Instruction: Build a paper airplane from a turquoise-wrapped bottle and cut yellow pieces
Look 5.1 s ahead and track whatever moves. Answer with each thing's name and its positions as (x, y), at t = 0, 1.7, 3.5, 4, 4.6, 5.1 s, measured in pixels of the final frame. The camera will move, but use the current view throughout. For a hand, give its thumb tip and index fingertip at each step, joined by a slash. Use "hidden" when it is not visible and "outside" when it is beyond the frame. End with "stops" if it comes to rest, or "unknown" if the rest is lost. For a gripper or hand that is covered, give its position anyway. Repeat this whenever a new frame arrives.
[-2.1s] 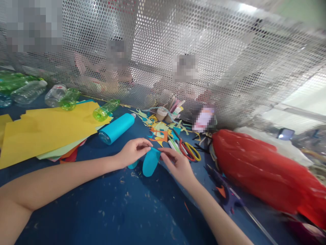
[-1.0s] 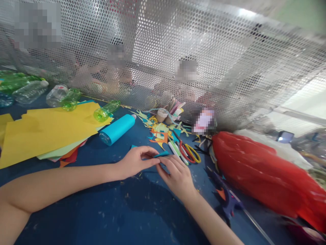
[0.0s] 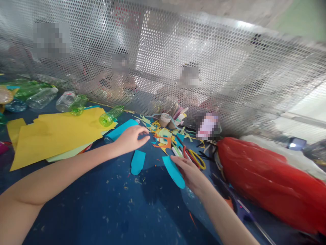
turquoise-wrapped bottle: (121, 130) (140, 142) (140, 146) stops
turquoise paper wing: (174, 171) (165, 179) stops
dark blue hot glue gun: (234, 203) hidden (180, 169) (180, 170) (180, 171) (184, 171)
left hand: (149, 138)/(148, 135) (145, 147)/(146, 127) (149, 154)/(148, 135) stops

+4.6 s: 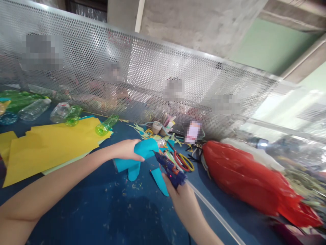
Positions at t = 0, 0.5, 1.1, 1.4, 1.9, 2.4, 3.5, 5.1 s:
turquoise paper wing: (159, 182) (159, 182) (159, 182) (159, 182) (159, 182) (159, 182) (153, 169) hidden
dark blue hot glue gun: (172, 171) (175, 171) (175, 170) (177, 170) (218, 185) hidden (214, 193) (214, 193)
left hand: (146, 161)/(143, 141) (146, 161)/(144, 141) (146, 160)/(143, 143) (145, 161)/(143, 142) (143, 160)/(142, 145) (140, 156)/(139, 141) (143, 162)/(142, 143) (145, 166)/(148, 147)
right hand: (164, 175)/(165, 166) (167, 174)/(167, 167) (166, 174)/(168, 166) (168, 174)/(168, 173) (208, 180)/(205, 184) unknown

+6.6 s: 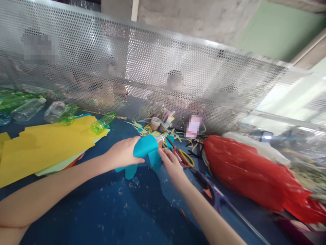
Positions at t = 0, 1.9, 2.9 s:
turquoise-wrapped bottle: (140, 149) (155, 152) (148, 143)
turquoise paper wing: (155, 159) (141, 138) (134, 131)
left hand: (144, 160)/(142, 138) (138, 150)/(144, 139) (136, 148)/(140, 137)
right hand: (159, 149)/(156, 153) (175, 141)/(167, 144) (210, 205)/(212, 211)

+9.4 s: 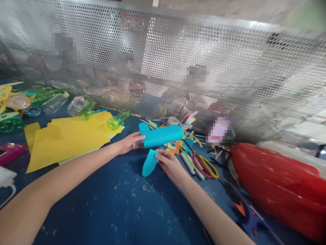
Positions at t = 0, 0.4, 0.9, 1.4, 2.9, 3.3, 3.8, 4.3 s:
turquoise-wrapped bottle: (161, 137) (162, 137) (164, 139) (165, 139) stops
turquoise paper wing: (150, 163) (152, 164) (158, 164) (159, 164) (157, 163) (157, 165) (156, 163) (157, 166)
left hand: (146, 137)/(149, 135) (147, 138)/(150, 135) (150, 139)/(151, 138) (150, 140)/(153, 138) (150, 142)/(153, 138) (150, 144)/(153, 139) stops

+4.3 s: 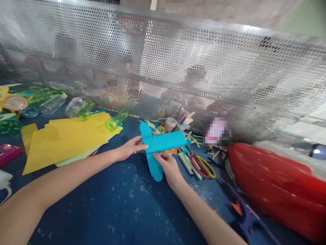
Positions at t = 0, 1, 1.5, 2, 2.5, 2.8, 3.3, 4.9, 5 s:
turquoise-wrapped bottle: (164, 142) (163, 141) (164, 142) (164, 142) (165, 143) (165, 143) (165, 146) (154, 136) (154, 136)
turquoise paper wing: (155, 167) (154, 166) (153, 167) (153, 168) (153, 169) (154, 169) (153, 171) (138, 142) (138, 143)
left hand: (149, 146)/(151, 138) (147, 142)/(151, 137) (147, 143)/(151, 138) (148, 142)/(152, 138) (148, 143)/(153, 139) (147, 140)/(152, 138) (148, 144)/(153, 140) (137, 134)/(140, 137) (137, 135)/(139, 137)
right hand: (153, 153)/(155, 157) (153, 153)/(153, 156) (152, 154)/(153, 158) (150, 155)/(150, 158) (150, 156)/(150, 158) (150, 155)/(150, 160) (189, 141)/(192, 145) unknown

